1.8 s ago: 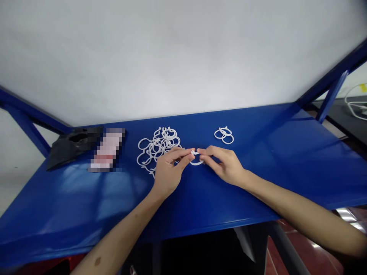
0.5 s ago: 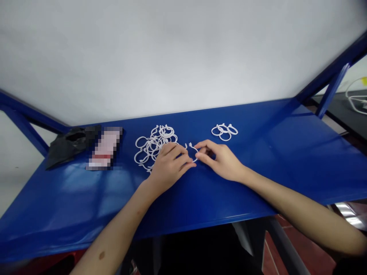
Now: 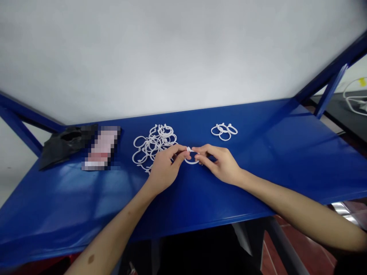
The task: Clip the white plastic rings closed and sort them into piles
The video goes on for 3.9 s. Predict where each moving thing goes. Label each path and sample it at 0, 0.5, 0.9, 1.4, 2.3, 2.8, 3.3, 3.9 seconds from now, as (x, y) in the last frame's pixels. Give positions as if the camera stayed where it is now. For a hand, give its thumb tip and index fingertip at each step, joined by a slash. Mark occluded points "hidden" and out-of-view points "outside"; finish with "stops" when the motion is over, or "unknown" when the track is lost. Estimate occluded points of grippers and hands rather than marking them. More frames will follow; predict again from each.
white plastic ring: (192, 156) (199, 152) (222, 130) stops
white plastic ring: hidden (179, 154) (179, 155) (179, 158) (192, 157) (216, 128) (213, 124) (213, 124)
white plastic ring: hidden hidden hidden hidden hidden (180, 160) (185, 155) (191, 151)
left hand: (187, 151)/(189, 155) (190, 153)/(189, 152) (178, 149)/(177, 149) (179, 151)/(179, 152) (186, 152)/(187, 157) (189, 155)/(184, 152) (187, 159)/(185, 163) (196, 159)/(192, 163)
right hand: (197, 156)/(193, 153) (203, 146)/(196, 144) (224, 123)/(222, 123) (205, 140)/(202, 139) (198, 158)/(195, 159) (218, 126)/(214, 125) (222, 120)/(221, 119) (195, 153)/(194, 143)

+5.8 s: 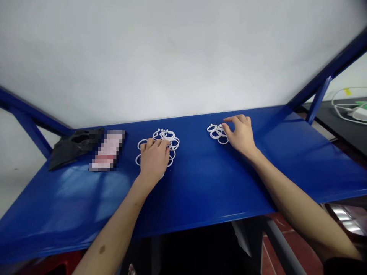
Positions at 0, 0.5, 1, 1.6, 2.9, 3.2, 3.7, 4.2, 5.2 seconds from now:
white plastic ring: hidden (192, 152) (194, 158) (233, 128) (229, 128) (229, 128) (229, 128) (229, 128) hidden
white plastic ring: hidden (183, 164) (183, 164) (183, 163) (186, 164) (189, 162) (191, 152) (193, 157) (228, 128)
left hand: (168, 147)/(170, 145) (184, 150)/(187, 146) (188, 155)/(189, 159) (179, 157)/(182, 156) (182, 160)/(188, 160) (186, 157)/(188, 156) (186, 151)/(185, 154) (189, 154)/(188, 161) (175, 161)/(179, 161)
right hand: (224, 124)/(224, 122) (195, 158)/(192, 151) (198, 159)/(191, 156) (231, 125)/(229, 123) (190, 172)/(190, 165) (194, 160)/(191, 156) (197, 155)/(195, 149) (198, 157)/(191, 154) (229, 125)/(226, 125)

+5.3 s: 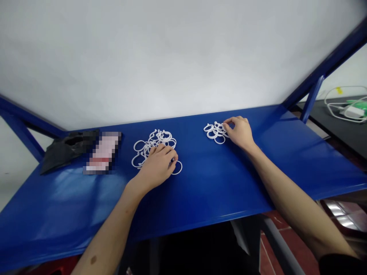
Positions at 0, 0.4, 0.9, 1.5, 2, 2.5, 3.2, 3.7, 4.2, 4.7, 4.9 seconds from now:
white plastic ring: (176, 167) (188, 163) (191, 157) (192, 160) (222, 125) (223, 126) (228, 128) (228, 128) (228, 128) hidden hidden
white plastic ring: hidden hidden hidden hidden hidden hidden (185, 147) (186, 154) (189, 151) (225, 133) (224, 133)
left hand: (175, 160)/(176, 162) (183, 157)/(185, 158) (186, 155)/(187, 156) (186, 158)/(187, 162) (172, 146)/(172, 139) (169, 146)/(170, 145) (190, 155)/(189, 154) (182, 151)/(184, 153) (182, 150)/(183, 147) (168, 150)/(171, 145) (168, 149)/(169, 146)
right hand: (226, 124)/(224, 125) (201, 147)/(199, 141) (195, 155)/(193, 153) (195, 160)/(190, 160) (222, 122)/(218, 120) (221, 119)/(218, 118) (192, 146)/(190, 142) (191, 154)/(186, 154) (194, 150)/(188, 149) (227, 131)/(226, 131) (226, 131)/(227, 131)

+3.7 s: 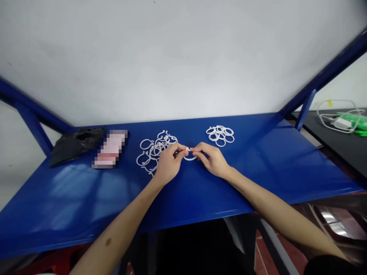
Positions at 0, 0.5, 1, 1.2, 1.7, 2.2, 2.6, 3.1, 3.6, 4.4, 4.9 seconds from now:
white plastic ring: (190, 154) (192, 151) (225, 136) (225, 136) hidden hidden hidden hidden hidden hidden hidden
white plastic ring: hidden hidden hidden hidden (185, 143) (194, 151) (195, 153) (199, 151) (194, 153) (202, 147) (227, 132)
white plastic ring: hidden hidden hidden hidden (182, 144) (187, 151) (191, 151) (182, 149) (187, 145) (187, 145) (189, 147)
left hand: (185, 150)/(187, 152) (186, 149)/(187, 147) (172, 149)/(175, 145) (171, 148)/(173, 145) (184, 150)/(185, 150) (188, 155)/(189, 150) (185, 153)/(187, 147) (184, 155)/(182, 151) (188, 151)/(189, 151) (191, 154)/(191, 149) (187, 152)/(188, 152)
right hand: (194, 153)/(190, 153) (197, 150)/(191, 149) (227, 134)/(226, 134) (227, 134)/(227, 134) (201, 147)/(199, 140) (198, 152)/(194, 145) (198, 153)/(193, 148) (201, 149)/(197, 147) (199, 152)/(194, 147) (206, 142)/(202, 142) (225, 129)/(225, 125)

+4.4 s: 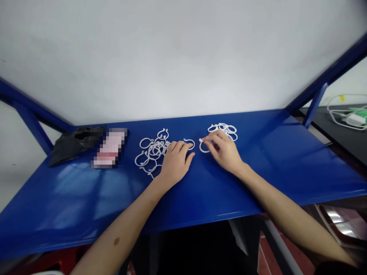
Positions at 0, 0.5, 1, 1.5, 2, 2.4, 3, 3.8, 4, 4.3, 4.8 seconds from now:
white plastic ring: (205, 146) (231, 130) hidden hidden hidden hidden hidden hidden hidden hidden hidden
white plastic ring: (189, 144) (191, 146) (197, 145) (193, 156) (197, 152) (227, 129) hidden hidden hidden hidden hidden
white plastic ring: hidden hidden hidden hidden hidden hidden hidden hidden hidden (167, 139) (182, 147)
left hand: (193, 153)/(193, 148) (188, 151)/(190, 151) (192, 154)/(195, 149) (191, 152)/(191, 157) (192, 152)/(192, 151) (170, 144)/(170, 138) (164, 146)/(163, 140) (165, 143)/(167, 138) (164, 141)/(167, 136) (167, 141)/(171, 137) (175, 145)/(175, 141)
right hand: (208, 141)/(204, 140) (229, 127)/(229, 123) (203, 147)/(200, 140) (199, 155)/(192, 154) (203, 149)/(195, 148) (229, 125)/(226, 122) (206, 151)/(197, 136) (237, 121)/(201, 123) (233, 122)/(201, 124) (230, 123)/(200, 124) (223, 129)/(198, 128)

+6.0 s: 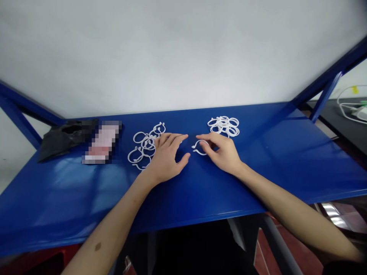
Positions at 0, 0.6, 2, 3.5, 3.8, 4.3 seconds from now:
white plastic ring: (200, 147) (193, 150) (224, 132) hidden (224, 137) (224, 137)
white plastic ring: hidden hidden (176, 143) (186, 142) (189, 145) (192, 149)
left hand: (186, 153)/(188, 137) (184, 145)/(186, 147) (176, 148)/(176, 148) (186, 148)/(187, 149) (191, 152)/(193, 153) (187, 147)/(187, 145)
right hand: (201, 142)/(195, 138) (197, 148)/(196, 143) (224, 126)/(221, 127) (205, 140)/(205, 133) (192, 153)/(193, 150) (196, 148)/(193, 148)

